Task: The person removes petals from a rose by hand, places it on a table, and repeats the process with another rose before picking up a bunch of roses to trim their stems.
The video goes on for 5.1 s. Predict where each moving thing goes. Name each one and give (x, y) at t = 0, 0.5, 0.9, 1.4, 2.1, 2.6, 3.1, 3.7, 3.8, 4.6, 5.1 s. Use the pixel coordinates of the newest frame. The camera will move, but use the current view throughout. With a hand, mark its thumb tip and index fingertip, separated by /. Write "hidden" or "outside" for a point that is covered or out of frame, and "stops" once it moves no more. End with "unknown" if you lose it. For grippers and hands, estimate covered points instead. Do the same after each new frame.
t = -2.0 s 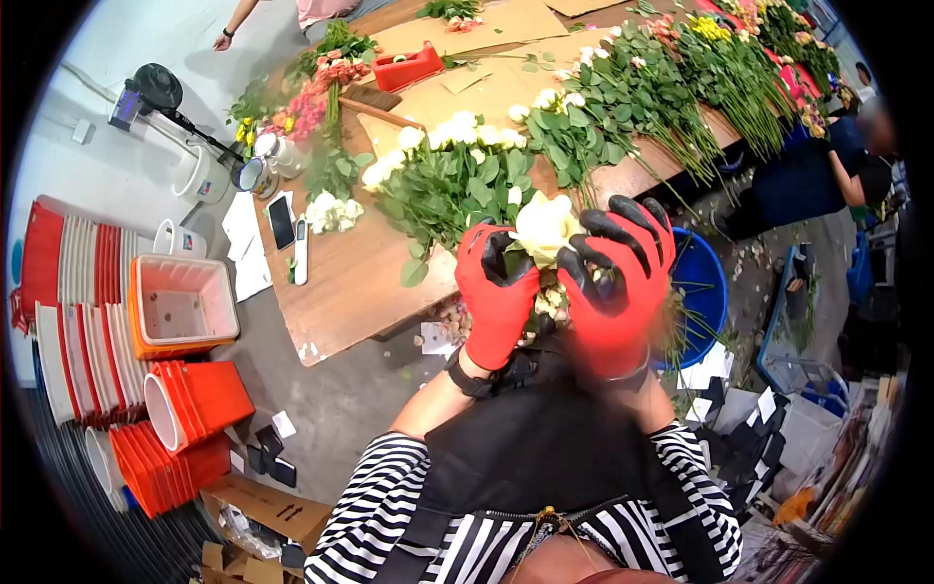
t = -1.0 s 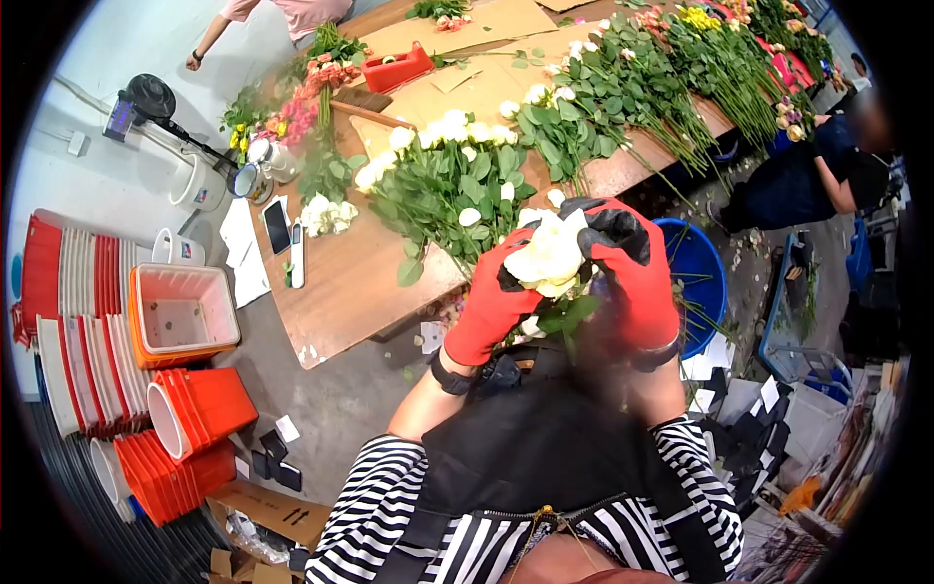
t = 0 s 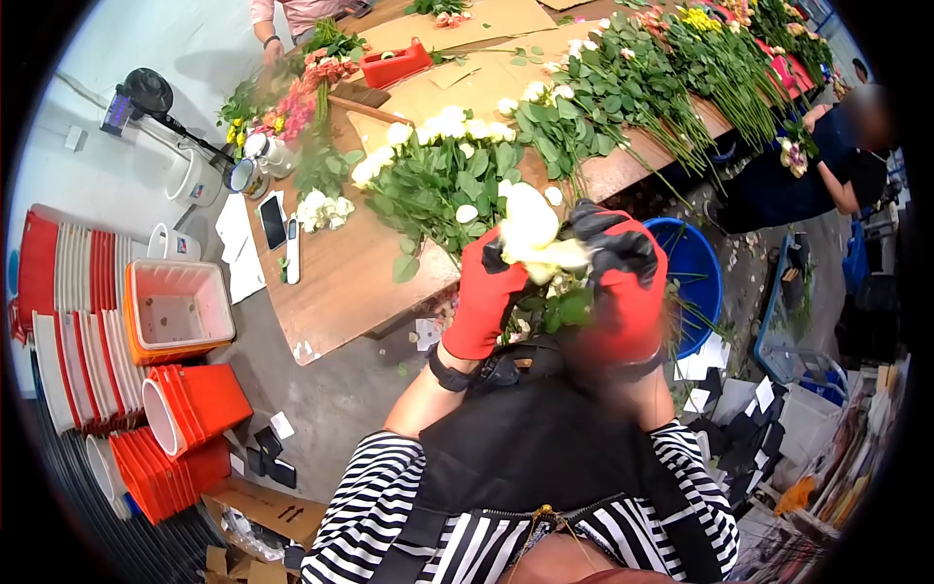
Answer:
white rose with leafy stem: (534, 242) (398, 186) (550, 131) (540, 137) stops
white rose with leafy stem: hidden hidden hidden (485, 186) (468, 160) (526, 192) (538, 217) (548, 226) (545, 226) (547, 226) (552, 220)
left hand: (531, 261)/(533, 231) (399, 177)/(368, 142) (441, 215)/(442, 199) (448, 260)/(451, 247) (440, 182)/(443, 159) (513, 240)/(511, 207) (527, 257)/(508, 225) (540, 263)/(536, 233) (536, 261)/(542, 235) (537, 264)/(547, 245) (541, 251)/(555, 236)
right hand: (598, 260)/(600, 244) (530, 316)/(535, 250) (591, 216)/(596, 203) (505, 255)/(510, 259) (551, 292)/(549, 273) (556, 317)/(552, 297) (618, 273)/(626, 236) (569, 275)/(586, 253) (578, 279)/(592, 255) (589, 245)/(606, 208) (617, 269)/(630, 218)

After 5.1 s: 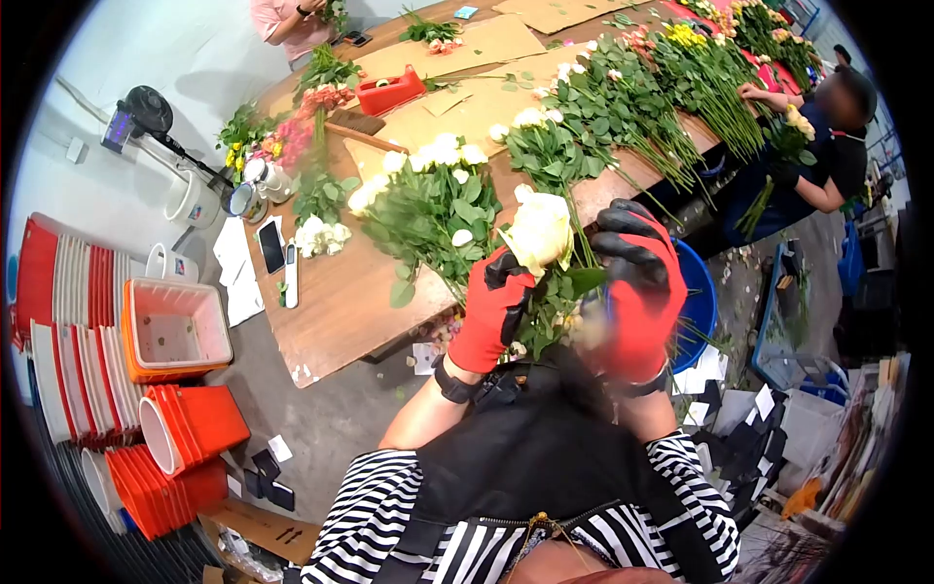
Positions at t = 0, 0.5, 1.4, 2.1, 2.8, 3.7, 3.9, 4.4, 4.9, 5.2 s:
white rose with leafy stem: (540, 244) (537, 246) (533, 245) (537, 239) (540, 239) (406, 234) (477, 182) (531, 156) stops
white rose with leafy stem: hidden hidden hidden hidden hidden hidden hidden (470, 211) (492, 174) (433, 205)
left hand: (530, 273)/(543, 259) (535, 282)/(535, 251) (520, 285)/(520, 256) (524, 278)/(534, 253) (533, 276)/(538, 246) (386, 223)/(388, 196) (419, 232)/(430, 211) (409, 287)/(420, 272) (416, 249)/(421, 232) (425, 224)/(420, 199)
right hand: (600, 287)/(611, 238) (549, 298)/(570, 282) (590, 261)/(585, 228) (570, 257)/(583, 221) (562, 262)/(580, 225) (541, 317)/(536, 285) (577, 273)/(575, 252) (497, 286)/(509, 275) (542, 268)/(541, 254) (558, 314)/(553, 297)

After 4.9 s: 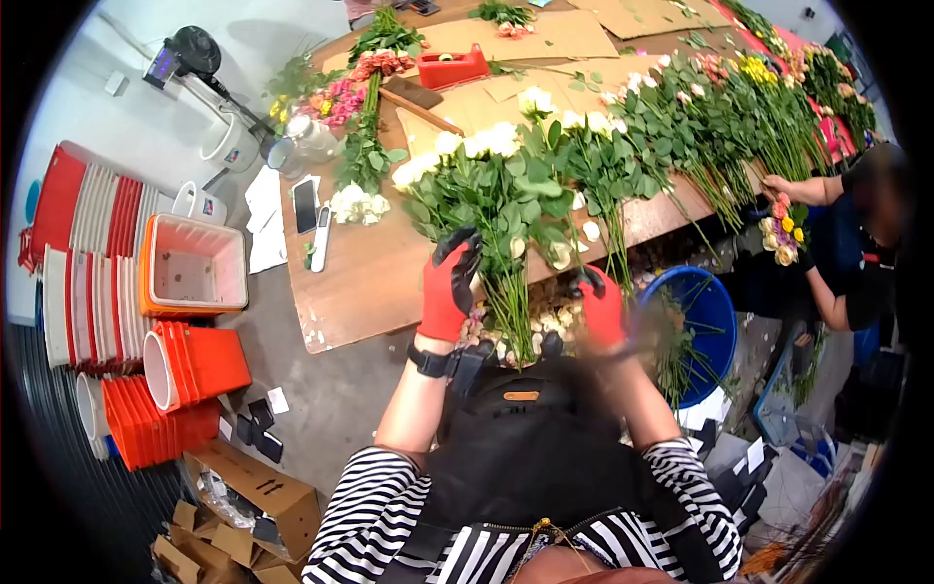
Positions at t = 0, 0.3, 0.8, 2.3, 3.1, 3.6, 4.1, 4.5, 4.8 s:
white rose with leafy stem: (549, 178) (485, 203) (524, 240) (567, 269) (571, 262) (568, 270) (551, 254) (574, 263) (567, 261)
left hand: (459, 247)/(467, 229) (475, 226)/(475, 200) (512, 268)/(518, 247) (548, 327)/(564, 288) (551, 305)/(559, 265) (567, 306)/(547, 265) (533, 287)/(548, 264) (553, 298)/(559, 262) (551, 297)/(555, 266)
right hand: (581, 286)/(583, 271) (588, 336)/(586, 319) (561, 364)/(577, 297) (643, 298)/(639, 265) (616, 287)/(630, 258) (587, 305)/(615, 270) (639, 294)/(655, 258) (604, 299)/(633, 251) (594, 296)/(615, 268)

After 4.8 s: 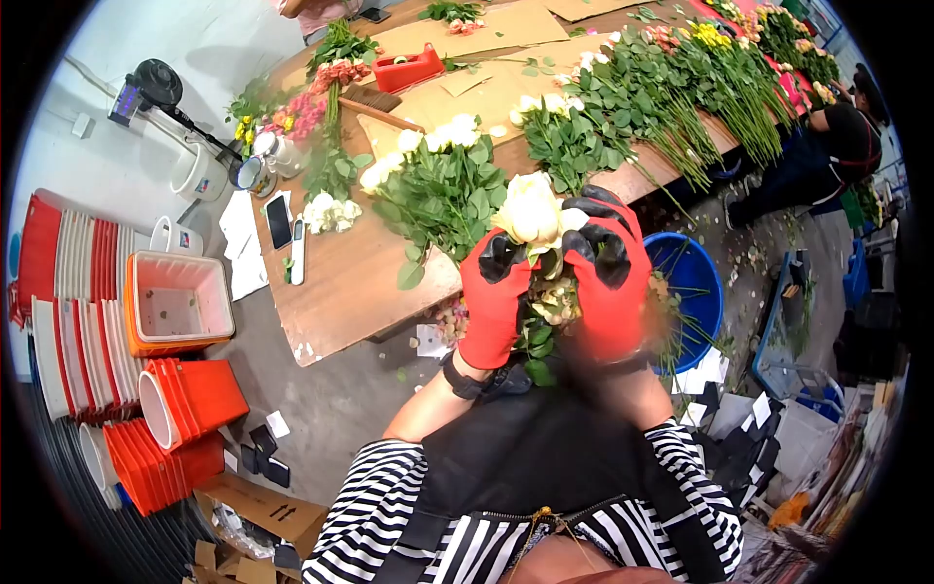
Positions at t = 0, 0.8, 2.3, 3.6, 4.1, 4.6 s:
white rose with leafy stem: (533, 222) (537, 234) (552, 237) (551, 229) (455, 210) (480, 164)
left hand: (523, 260)/(523, 231) (537, 259)/(511, 240) (555, 265)/(526, 246) (543, 262)/(521, 241) (443, 219)/(437, 195) (413, 211)/(409, 190)
right hand: (564, 251)/(580, 220) (556, 255)/(578, 223) (567, 257)/(593, 233) (565, 262)/(589, 229) (570, 311)/(579, 258) (581, 280)/(586, 244)

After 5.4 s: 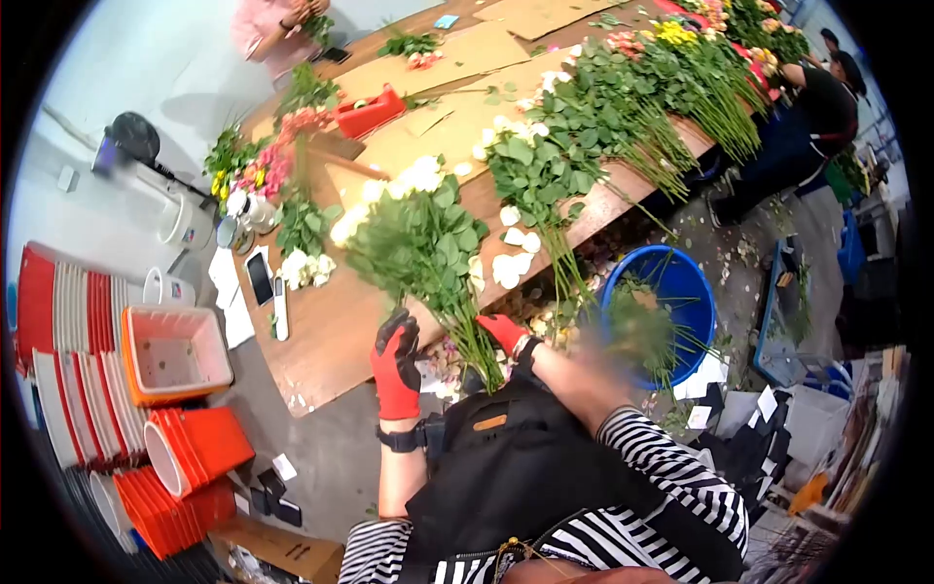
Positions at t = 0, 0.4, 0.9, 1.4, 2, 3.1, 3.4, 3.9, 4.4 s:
white rose with leafy stem: hidden (436, 232) (458, 198) (407, 251) (445, 283) (446, 288) (479, 301) (453, 276) (472, 280)
left hand: (398, 331)/(401, 315) (406, 325)/(413, 311) (400, 303)/(405, 286) (404, 254)/(398, 237) (435, 317)/(435, 282) (444, 324)/(442, 290) (485, 324)/(451, 298) (460, 300)/(469, 272) (490, 304)/(460, 285)
right hand: (475, 321)/(478, 316) (484, 320)/(487, 302) (527, 308)/(531, 291) (519, 345)/(519, 326) (499, 322)/(501, 277) (530, 324)/(532, 281) (498, 336)/(512, 293) (522, 324)/(524, 294) (480, 316)/(496, 295)

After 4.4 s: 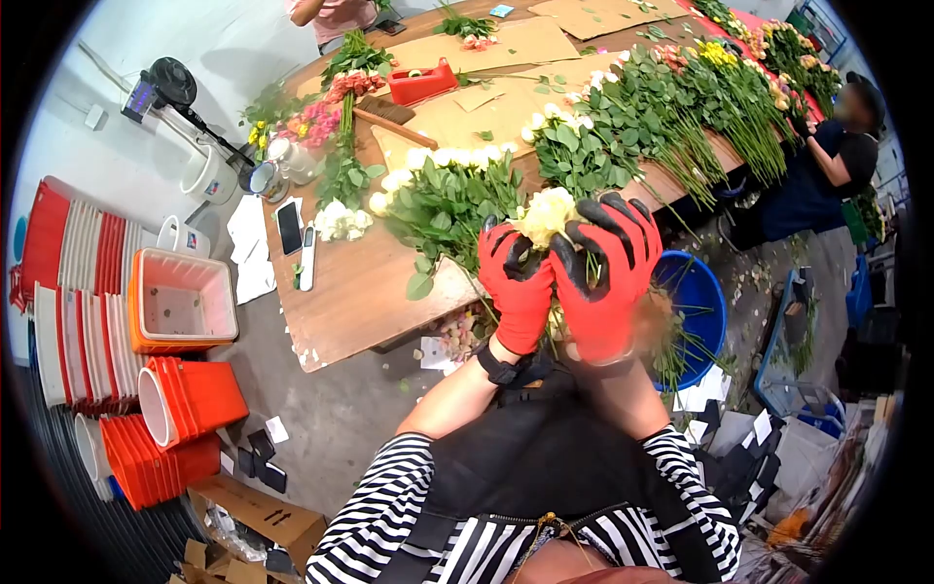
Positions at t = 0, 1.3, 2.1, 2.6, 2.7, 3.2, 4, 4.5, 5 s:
white rose with leafy stem: (544, 222) (523, 232) (519, 238) (484, 231) (494, 233) (504, 223) (514, 225) (393, 214) (482, 147)
left hand: (549, 255)/(525, 232) (507, 245)/(511, 222) (520, 273)/(520, 244) (505, 265)/(495, 229) (508, 266)/(504, 232) (521, 262)/(516, 232) (509, 258)/(499, 236) (386, 217)/(385, 193) (438, 241)/(433, 232)
right hand: (556, 249)/(579, 226) (587, 240)/(585, 202) (568, 224)/(562, 203) (571, 278)/(565, 256) (569, 265)/(569, 237) (536, 248)/(544, 220) (592, 226)/(590, 213) (501, 306)/(504, 257) (530, 248)/(527, 229)

